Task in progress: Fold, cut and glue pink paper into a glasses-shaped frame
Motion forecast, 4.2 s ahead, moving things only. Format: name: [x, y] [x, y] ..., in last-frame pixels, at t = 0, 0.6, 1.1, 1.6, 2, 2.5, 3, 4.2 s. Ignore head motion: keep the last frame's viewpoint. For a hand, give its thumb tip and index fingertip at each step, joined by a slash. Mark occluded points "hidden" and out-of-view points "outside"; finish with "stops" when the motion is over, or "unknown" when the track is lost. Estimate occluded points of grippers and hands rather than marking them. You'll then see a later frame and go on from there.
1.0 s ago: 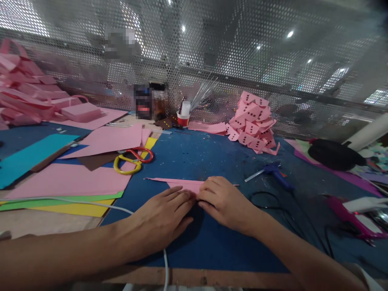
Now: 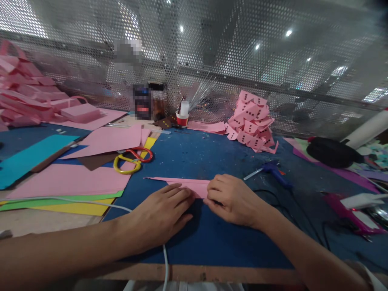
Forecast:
folded pink paper piece: [194, 187] [197, 187] [202, 189] [202, 188] [202, 188] [200, 188] stops
left hand: [192, 215]/[195, 203] [193, 198]/[194, 201] [194, 195]/[196, 195] [193, 194]/[197, 192] [194, 194]/[198, 191] [188, 195]/[198, 193] [183, 193]/[197, 190] [180, 196]/[197, 189]
right hand: [208, 201]/[211, 203] [207, 192]/[201, 184] [207, 195]/[201, 185] [205, 195]/[201, 185] [205, 195]/[201, 185] [207, 195]/[201, 186] [208, 195]/[200, 184] [211, 196]/[201, 185]

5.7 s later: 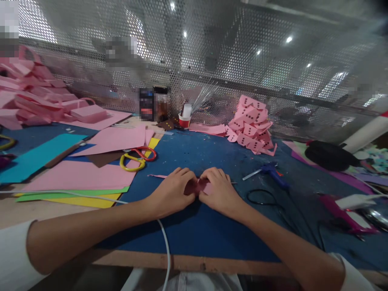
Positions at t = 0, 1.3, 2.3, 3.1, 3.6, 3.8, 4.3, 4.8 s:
folded pink paper piece: [199, 185] [197, 187] hidden [196, 187] [196, 183] [191, 167] [194, 168] [187, 160]
red and yellow scissors: [135, 158] [135, 158] [125, 160] [137, 165] [230, 158] [236, 158] [227, 164] [226, 164]
left hand: [192, 191]/[197, 188] [189, 181]/[194, 177] [191, 184]/[192, 174] [188, 188]/[192, 180] [183, 182]/[188, 177] [183, 169]/[183, 165] [191, 174]/[188, 168] [186, 168]/[179, 171]
right hand: [203, 191]/[202, 182] [213, 180]/[206, 176] [135, 163]/[140, 158] [162, 166]/[156, 168] [217, 165]/[221, 170] [216, 164]/[221, 167] [206, 171]/[214, 167] [214, 164]/[215, 172]

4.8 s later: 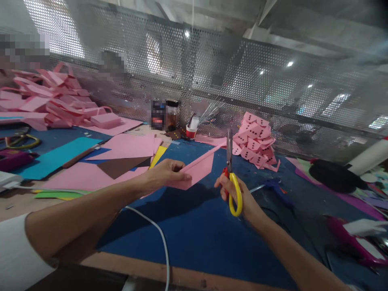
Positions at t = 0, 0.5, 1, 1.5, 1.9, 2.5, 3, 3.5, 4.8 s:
folded pink paper piece: [194, 170] [183, 161] [185, 163] [185, 164] [187, 169] stops
red and yellow scissors: [232, 177] [226, 198] [221, 205] [220, 205] [219, 206] stops
left hand: [192, 178]/[185, 180] [184, 168]/[176, 171] [185, 170]/[181, 172] [186, 173]/[180, 175] [188, 177]/[181, 180] [186, 178]/[184, 179] stops
right hand: [219, 176]/[220, 184] [218, 201]/[227, 210] [212, 211]/[226, 218] [211, 211]/[225, 216] [209, 212]/[224, 217] stops

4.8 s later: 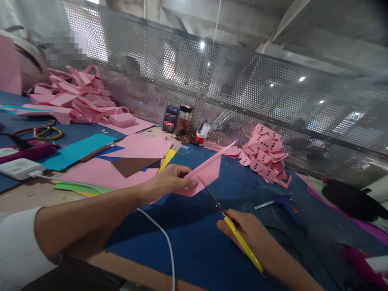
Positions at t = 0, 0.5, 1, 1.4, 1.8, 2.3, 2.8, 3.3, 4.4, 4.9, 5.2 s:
folded pink paper piece: [199, 176] [200, 176] [200, 176] [200, 177] [200, 177] [193, 164] [209, 202] [210, 217] [209, 203] [204, 207] [208, 206]
red and yellow scissors: [229, 220] [229, 220] [229, 220] [229, 220] [229, 220] [253, 213] [208, 177] [181, 157] [192, 160] stops
left hand: [198, 186]/[194, 186] [198, 186]/[194, 186] [199, 186]/[194, 186] [200, 187]/[193, 187] [198, 186]/[193, 186] [195, 172]/[190, 174] [200, 212]/[202, 210] [199, 225]/[199, 221] [207, 208]/[206, 201] [197, 208]/[208, 199] [201, 213]/[203, 217]
right hand: [219, 224]/[231, 233] [219, 223]/[230, 232] [219, 224]/[231, 233] [219, 224]/[231, 234] [219, 223]/[232, 234] [241, 217]/[252, 225] [208, 181]/[211, 179] [182, 157]/[183, 152] [220, 218]/[220, 210] [214, 219]/[212, 218] [214, 218]/[213, 219]

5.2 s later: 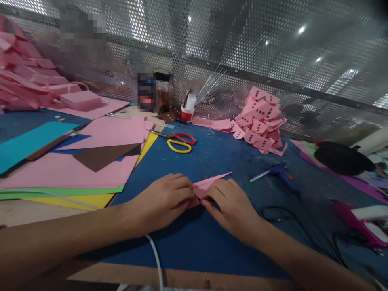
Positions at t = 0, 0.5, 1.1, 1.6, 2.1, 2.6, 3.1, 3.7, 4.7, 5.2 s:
left hand: [191, 198]/[194, 202] [192, 205]/[196, 205] [192, 205]/[197, 204] [189, 206]/[200, 202] [190, 206]/[200, 203] stops

